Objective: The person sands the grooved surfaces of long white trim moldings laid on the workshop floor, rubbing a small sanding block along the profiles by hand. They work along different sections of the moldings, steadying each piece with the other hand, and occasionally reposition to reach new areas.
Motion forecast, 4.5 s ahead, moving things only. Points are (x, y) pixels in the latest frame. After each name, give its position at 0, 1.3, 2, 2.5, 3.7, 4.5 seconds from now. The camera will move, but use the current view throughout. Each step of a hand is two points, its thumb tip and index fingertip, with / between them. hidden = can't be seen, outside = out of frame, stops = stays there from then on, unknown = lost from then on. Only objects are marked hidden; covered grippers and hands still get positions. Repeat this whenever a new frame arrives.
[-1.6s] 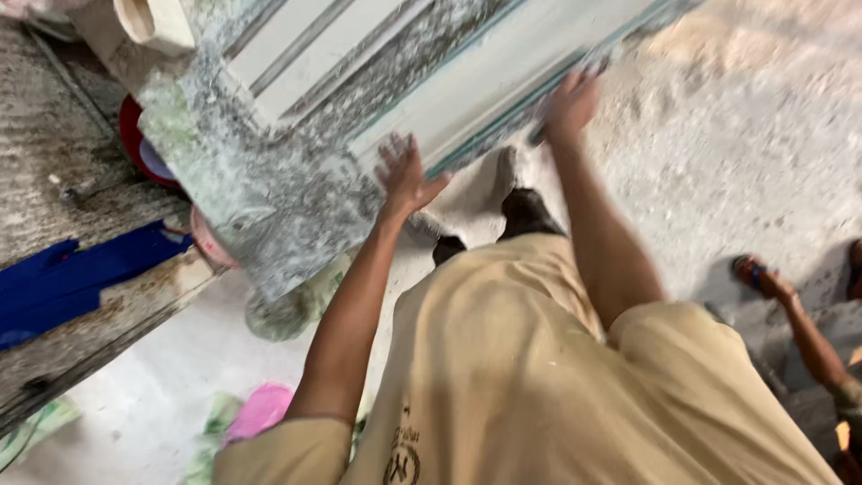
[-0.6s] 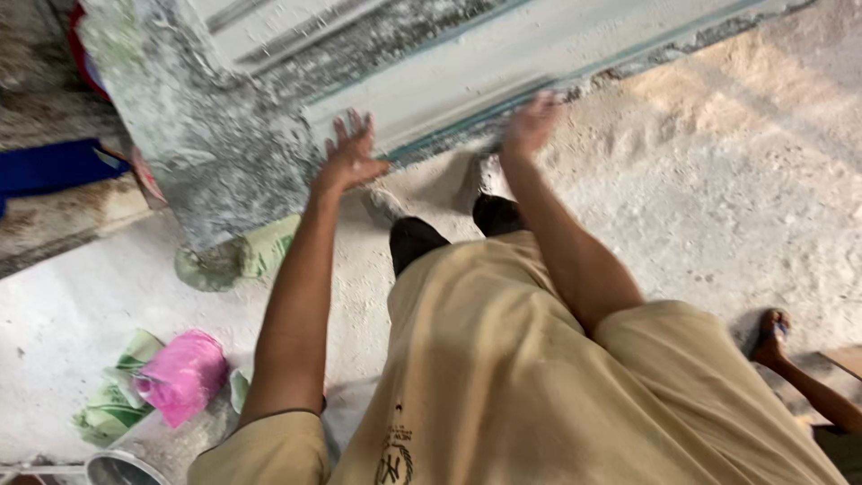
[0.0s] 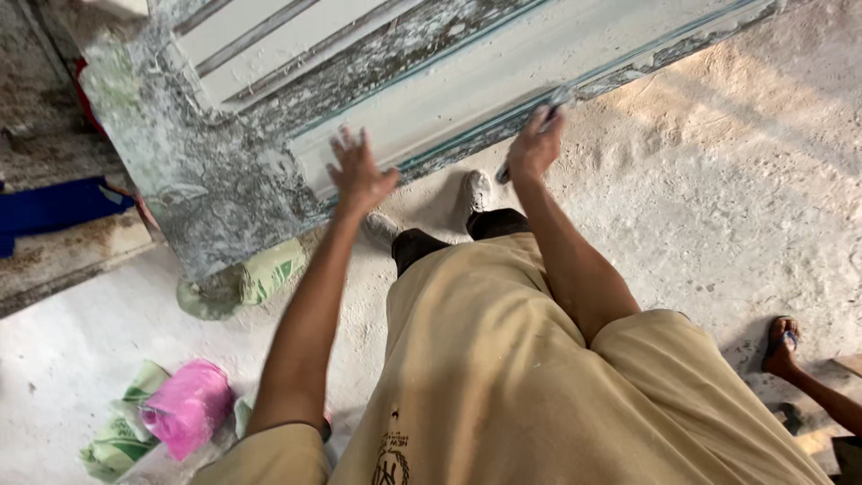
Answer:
metal hand scraper: (533, 132) (653, 47) (679, 101) (803, 145) (725, 83) outside
left hand: (404, 172)/(357, 120) (504, 136)/(462, 59) (579, 147)/(546, 84) (700, 224)/(662, 196) (616, 118)/(596, 62) (673, 111)/(632, 56)
right hand: (536, 110)/(547, 110) outside (735, 27)/(772, 12) (851, 77)/outside (742, 40)/(747, 43) outside

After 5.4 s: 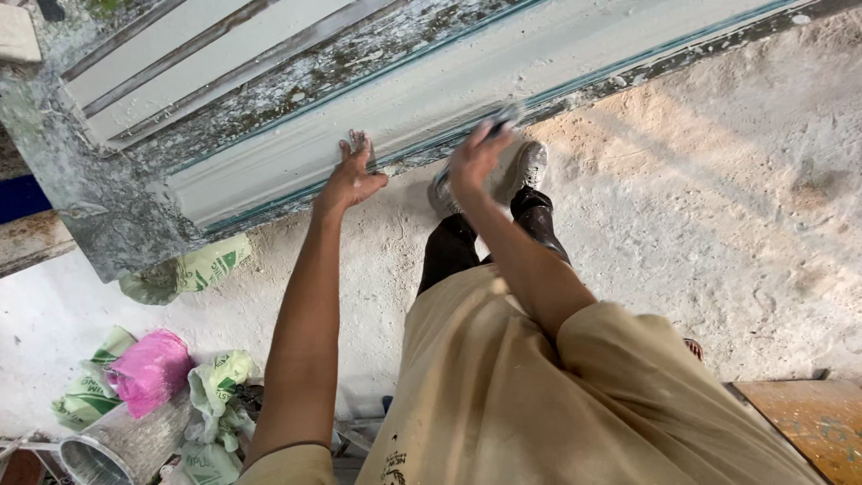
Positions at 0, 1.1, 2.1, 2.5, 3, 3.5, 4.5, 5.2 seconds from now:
metal hand scraper: (485, 137) (737, 70) outside outside outside outside outside outside
left hand: (393, 179)/(366, 126) (437, 156)/(412, 115) (626, 113)/(604, 33) (667, 101)/(646, 21) outside outside outside outside
right hand: (492, 104)/(520, 112) (764, 2)/outside unknown

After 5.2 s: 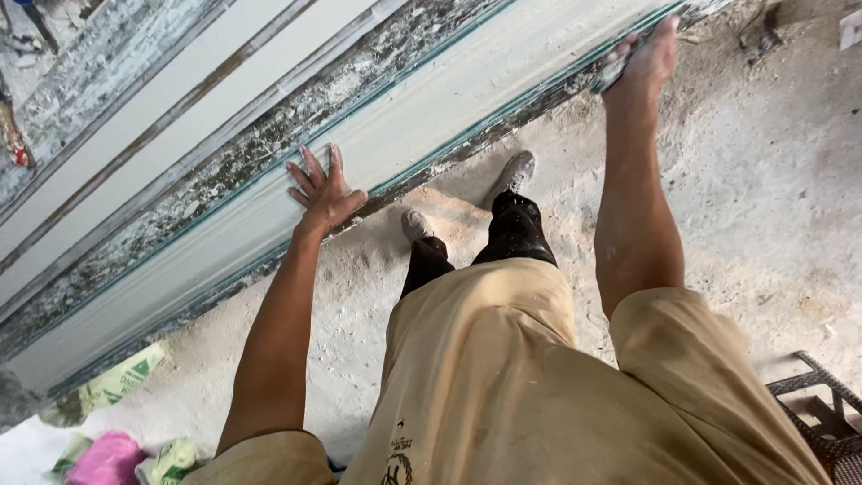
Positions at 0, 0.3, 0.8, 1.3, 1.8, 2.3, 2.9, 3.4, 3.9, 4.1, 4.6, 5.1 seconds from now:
metal hand scraper: (628, 57) (442, 164) (473, 153) outside outside outside outside outside (796, 3) outside outside outside
left hand: (375, 191)/(331, 130) (425, 127)/(373, 73) (419, 167)/(368, 95) (516, 70)/outside (549, 78)/outside (540, 86)/(501, 3) (541, 83)/(504, 0) (540, 82)/outside (535, 84)/(501, 3) (533, 84)/(499, 4) stops
right hand: (666, 18)/(622, 28) (462, 114)/(484, 113) (492, 100)/(505, 100) outside outside outside outside outside outside outside outside outside

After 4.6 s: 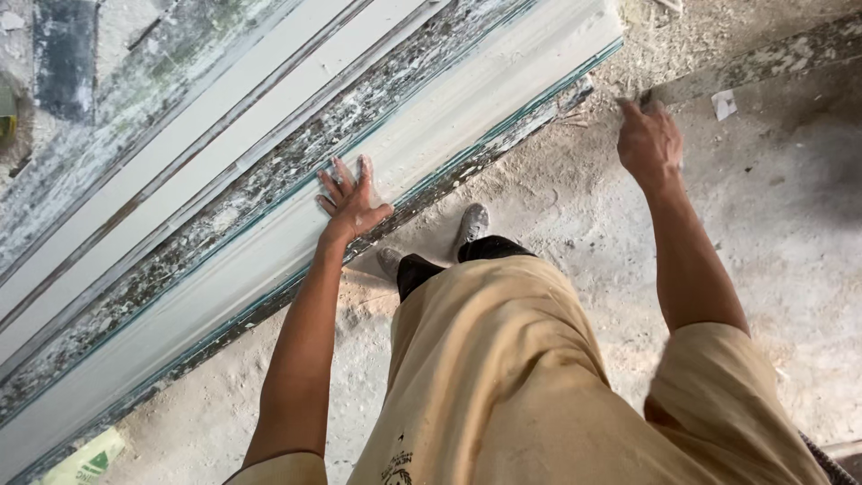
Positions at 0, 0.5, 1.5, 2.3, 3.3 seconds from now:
metal hand scraper: (644, 113) (618, 125) (388, 229) (347, 257) (429, 204)
left hand: (398, 210)/(363, 150) (396, 210)/(363, 151) (336, 206)/(301, 172) (329, 248)/(296, 196) (391, 215)/(353, 162)
right hand: (622, 115)/(612, 86) (615, 116)/(605, 98) (380, 214)/(390, 203) (340, 230)/(363, 216) (456, 165)/(452, 165)

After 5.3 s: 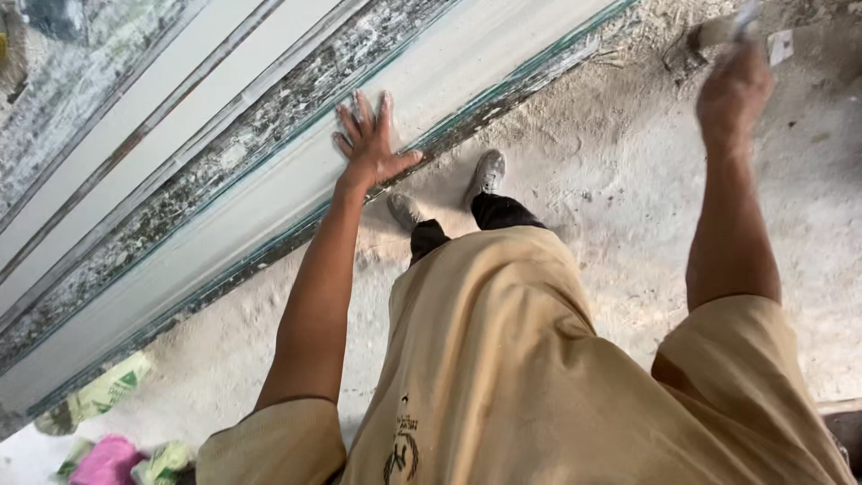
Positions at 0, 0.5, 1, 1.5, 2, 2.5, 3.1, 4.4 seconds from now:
metal hand scraper: (738, 47) (653, 110) (673, 2) outside (538, 111) (754, 7) outside outside
left hand: (427, 159)/(390, 87) (422, 170)/(376, 79) (425, 169)/(387, 66) (424, 168)/(387, 70) (410, 172)/(364, 77) (495, 118)/(438, 25) outside outside
right hand: (693, 30)/(687, 28) (636, 60)/(638, 49) outside outside (539, 125)/(537, 124) outside outside outside

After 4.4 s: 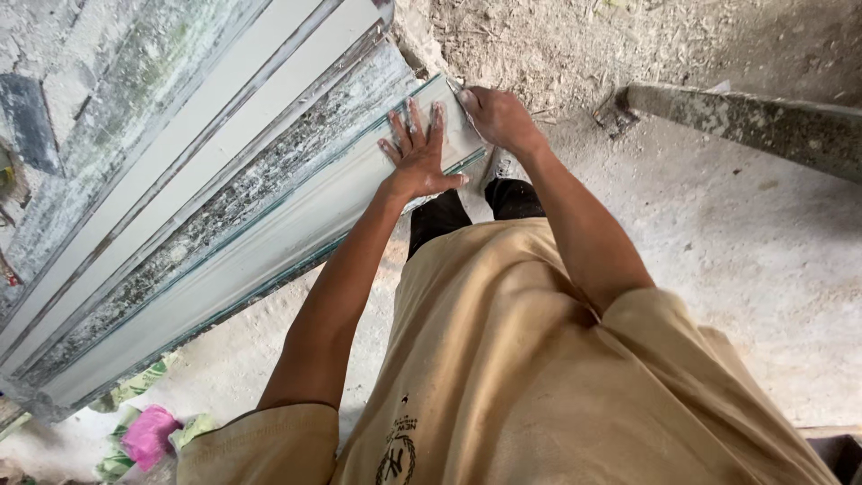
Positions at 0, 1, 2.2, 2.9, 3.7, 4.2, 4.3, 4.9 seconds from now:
metal hand scraper: (463, 97) (477, 116) (440, 116) (344, 159) (585, 39) (487, 72) (560, 38) (403, 84)
left hand: (470, 186)/(440, 98) (467, 183)/(424, 101) (349, 191)/(296, 172) (307, 235)/(266, 197) (321, 230)/(280, 196) (316, 229)/(275, 194) (315, 228)/(271, 194) (238, 221)/(207, 240)
right hand: (465, 104)/(473, 110) (472, 101)/(474, 120) (449, 126)/(448, 109) (360, 167)/(346, 145) (497, 65)/(511, 48) (487, 90)/(470, 60) (520, 63)/(529, 40) (399, 105)/(402, 86)

